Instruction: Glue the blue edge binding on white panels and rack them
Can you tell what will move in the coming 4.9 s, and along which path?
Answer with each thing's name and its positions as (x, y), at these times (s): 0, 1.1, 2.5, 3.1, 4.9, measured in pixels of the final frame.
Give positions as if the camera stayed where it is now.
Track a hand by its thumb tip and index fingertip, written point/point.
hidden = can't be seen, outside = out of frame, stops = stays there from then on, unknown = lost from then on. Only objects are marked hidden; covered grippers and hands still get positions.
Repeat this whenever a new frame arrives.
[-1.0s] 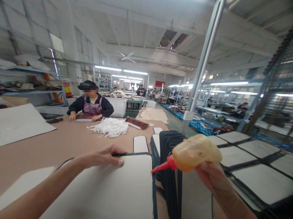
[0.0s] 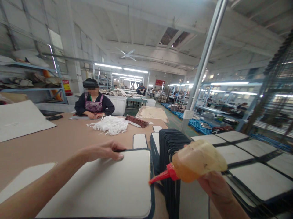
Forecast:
glue bottle with red nozzle: hidden (199, 169) (193, 168) (189, 172) hidden
white panel with blue binding: (98, 187) (101, 186) (121, 181) (120, 181) (121, 176)
left hand: (125, 158)/(129, 162) (120, 154)/(128, 153) (127, 152)/(130, 155) (128, 150)/(130, 154) (129, 139)/(127, 144)

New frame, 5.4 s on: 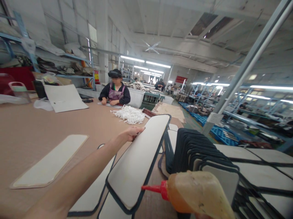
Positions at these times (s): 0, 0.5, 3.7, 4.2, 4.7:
left hand: (147, 128)/(145, 132) (143, 125)/(143, 130) outside unknown

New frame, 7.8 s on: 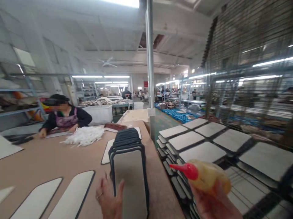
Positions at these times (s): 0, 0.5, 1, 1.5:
glue bottle with red nozzle: (205, 176) (161, 158) (153, 150) (153, 143)
white panel with blue binding: (130, 186) (123, 173) (125, 177) (117, 184)
right hand: (219, 178)/(209, 169) (162, 158)/(168, 155) (155, 149)/(157, 144) (155, 143)/(157, 134)

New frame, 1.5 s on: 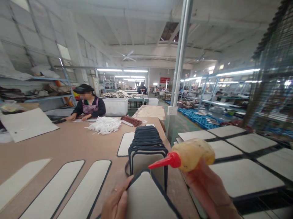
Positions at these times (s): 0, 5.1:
glue bottle with red nozzle: (191, 155) (129, 149)
white panel with blue binding: (147, 206) (66, 147)
left hand: (126, 190)/(133, 177) (88, 138)/(90, 144)
right hand: (198, 157)/(196, 143) (124, 152)/(133, 142)

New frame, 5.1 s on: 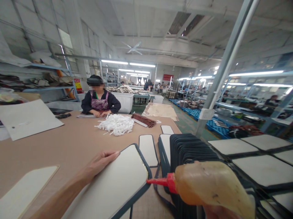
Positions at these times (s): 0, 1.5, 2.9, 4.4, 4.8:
glue bottle with red nozzle: (208, 187) (194, 164) hidden (224, 163) (219, 165)
white panel with blue binding: (110, 192) (119, 182) (118, 190) (112, 196) (113, 188)
left hand: (122, 154)/(122, 161) (118, 161)/(123, 153) (122, 153)/(126, 147) (110, 167)/(117, 153) (108, 164)/(115, 151)
right hand: (202, 194)/(209, 173) (194, 174)/(198, 155) unknown

